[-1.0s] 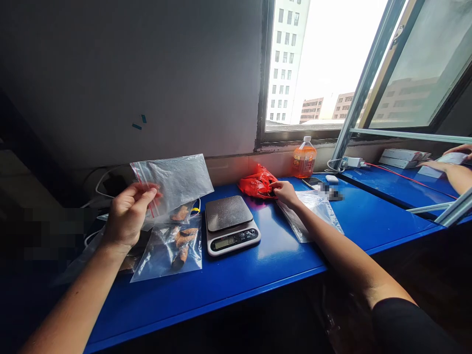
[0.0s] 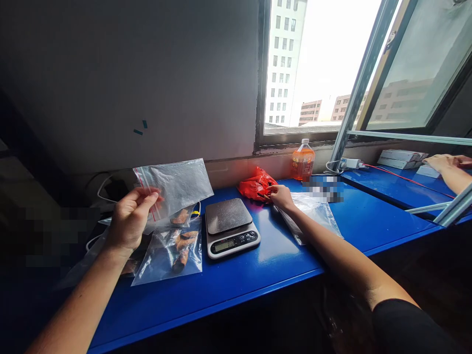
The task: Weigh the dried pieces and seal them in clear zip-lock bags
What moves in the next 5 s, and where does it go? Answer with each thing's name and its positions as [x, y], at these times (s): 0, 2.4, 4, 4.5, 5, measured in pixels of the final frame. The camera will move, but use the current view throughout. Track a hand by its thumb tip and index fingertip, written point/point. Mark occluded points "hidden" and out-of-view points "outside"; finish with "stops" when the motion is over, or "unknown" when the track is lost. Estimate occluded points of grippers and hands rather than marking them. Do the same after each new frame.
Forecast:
clear zip-lock bag with red strip: [174, 188] [173, 190] [181, 193] [168, 198] [221, 212]
left hand: [159, 195]/[158, 192] [160, 195]/[159, 193] [168, 199]/[167, 197] [151, 196]/[148, 196] unknown
right hand: [272, 195]/[265, 192] [272, 174]/[267, 171] [316, 186]/[320, 194] [286, 202]/[287, 205] [233, 198]/[233, 204]

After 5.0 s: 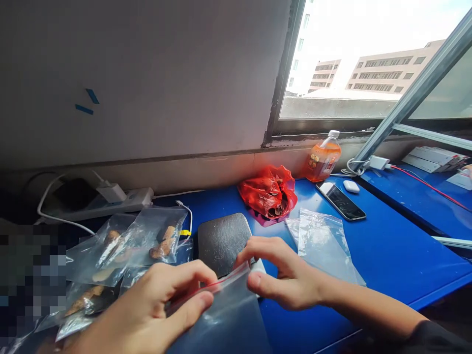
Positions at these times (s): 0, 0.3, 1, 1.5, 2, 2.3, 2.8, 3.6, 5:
clear zip-lock bag with red strip: [225, 320] [236, 324] [242, 320] [266, 336] [263, 346] [238, 335] [211, 320] [281, 286] [331, 251]
right hand: [246, 284]/[243, 279] [248, 276]/[261, 285] [263, 265]/[264, 265] [255, 290]/[248, 288] [253, 296]/[241, 294] [265, 313]/[254, 313] [298, 283]/[289, 276] [324, 278]/[324, 277] [303, 268]/[272, 253]

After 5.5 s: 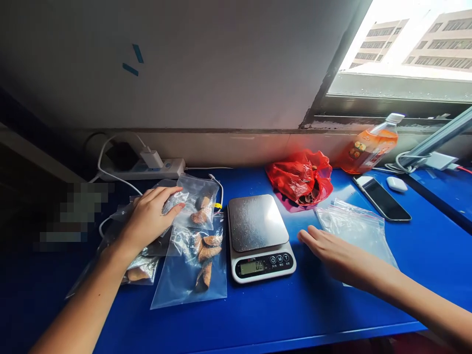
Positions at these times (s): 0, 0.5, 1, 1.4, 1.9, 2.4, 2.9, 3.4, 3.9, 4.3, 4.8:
clear zip-lock bag: [195, 202] [193, 200] [255, 282] [246, 270] [251, 259] [259, 265] [243, 268] [248, 270] [247, 278] [249, 264] [242, 269]
bunch of brown dried pieces: [201, 210] [199, 209] [249, 298] [242, 288] [263, 283] [269, 289] [248, 288] [249, 294] hidden hidden hidden
left hand: [183, 201]/[184, 189] [176, 198]/[185, 189] [222, 230]/[242, 235] [222, 241]/[235, 239] [213, 222]/[218, 223] [238, 266]/[220, 272] [260, 271]/[251, 291] [253, 272]/[250, 285] [256, 296]/[243, 309] [252, 282]/[240, 301] [250, 286]/[243, 304]
right hand: [332, 254]/[300, 241] [325, 247]/[299, 245] [275, 238]/[263, 240] [262, 278]/[255, 267] [284, 259]/[276, 248] [289, 253]/[280, 242] [262, 281]/[241, 274] [257, 282]/[255, 266] [260, 287]/[276, 301] [267, 260]/[274, 265] [258, 277]/[249, 253]

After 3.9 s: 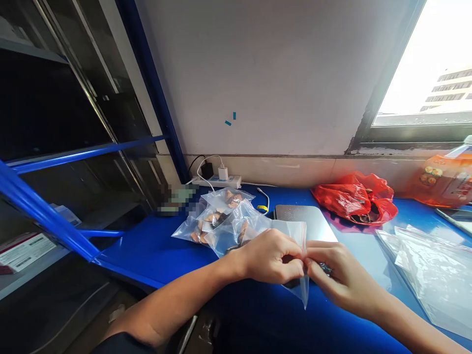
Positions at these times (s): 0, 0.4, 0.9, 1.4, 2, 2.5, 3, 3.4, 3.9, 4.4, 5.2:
red plastic bag: [355, 200] [355, 200] [355, 200] [355, 200] [355, 200] [353, 191] [353, 195] [367, 197] stops
clear zip-lock bag: [291, 254] [293, 242] [286, 244] [299, 254] [334, 178] [455, 172] [406, 178] [389, 188] [383, 165] [409, 163] [297, 202]
bunch of brown dried pieces: hidden hidden hidden hidden hidden [469, 190] [418, 187] [370, 199] hidden hidden hidden
left hand: [299, 270]/[286, 273] [295, 255]/[284, 264] [293, 259]/[286, 270] [315, 305]/[328, 232] [331, 145]/[314, 133] [374, 217]/[380, 205] [326, 178]/[326, 170] [299, 212]/[297, 192] [273, 199]/[276, 195] [279, 215]/[280, 216] [263, 191]/[260, 197]
right hand: [303, 265]/[321, 283] [311, 244]/[318, 252] [301, 257]/[294, 233] [301, 262]/[296, 226] [349, 202]/[315, 205] outside [428, 191]/[446, 184] [426, 191]/[417, 189] [402, 177]/[409, 182] [440, 177]/[433, 182] [324, 224]/[314, 225]

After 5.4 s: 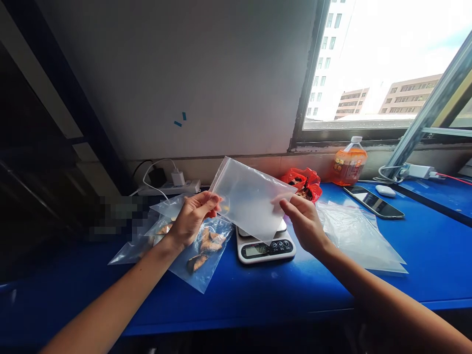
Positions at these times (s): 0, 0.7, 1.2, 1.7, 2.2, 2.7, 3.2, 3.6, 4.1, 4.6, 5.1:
clear zip-lock bag: [251, 199] [244, 213] [250, 217] [248, 213] [249, 214] [254, 223] [254, 224] [252, 218] [241, 251] [244, 285] [251, 305]
left hand: [222, 199]/[221, 203] [213, 192]/[213, 197] [220, 196]/[221, 201] [230, 208]/[228, 212] [232, 210]/[230, 216] [235, 209]/[230, 215] [238, 211]/[233, 219] [228, 202]/[226, 214] [228, 206]/[232, 223] [238, 226]/[237, 234] [249, 245]/[247, 252]
right hand: [281, 200]/[273, 206] [264, 215]/[260, 217] [260, 222]/[262, 228] [261, 222]/[264, 224] [271, 223]/[270, 223] [267, 228]/[266, 228] [268, 232]/[263, 228] [268, 234]/[256, 228] [265, 217]/[262, 228] [265, 233]/[256, 227] [256, 251]/[248, 231]

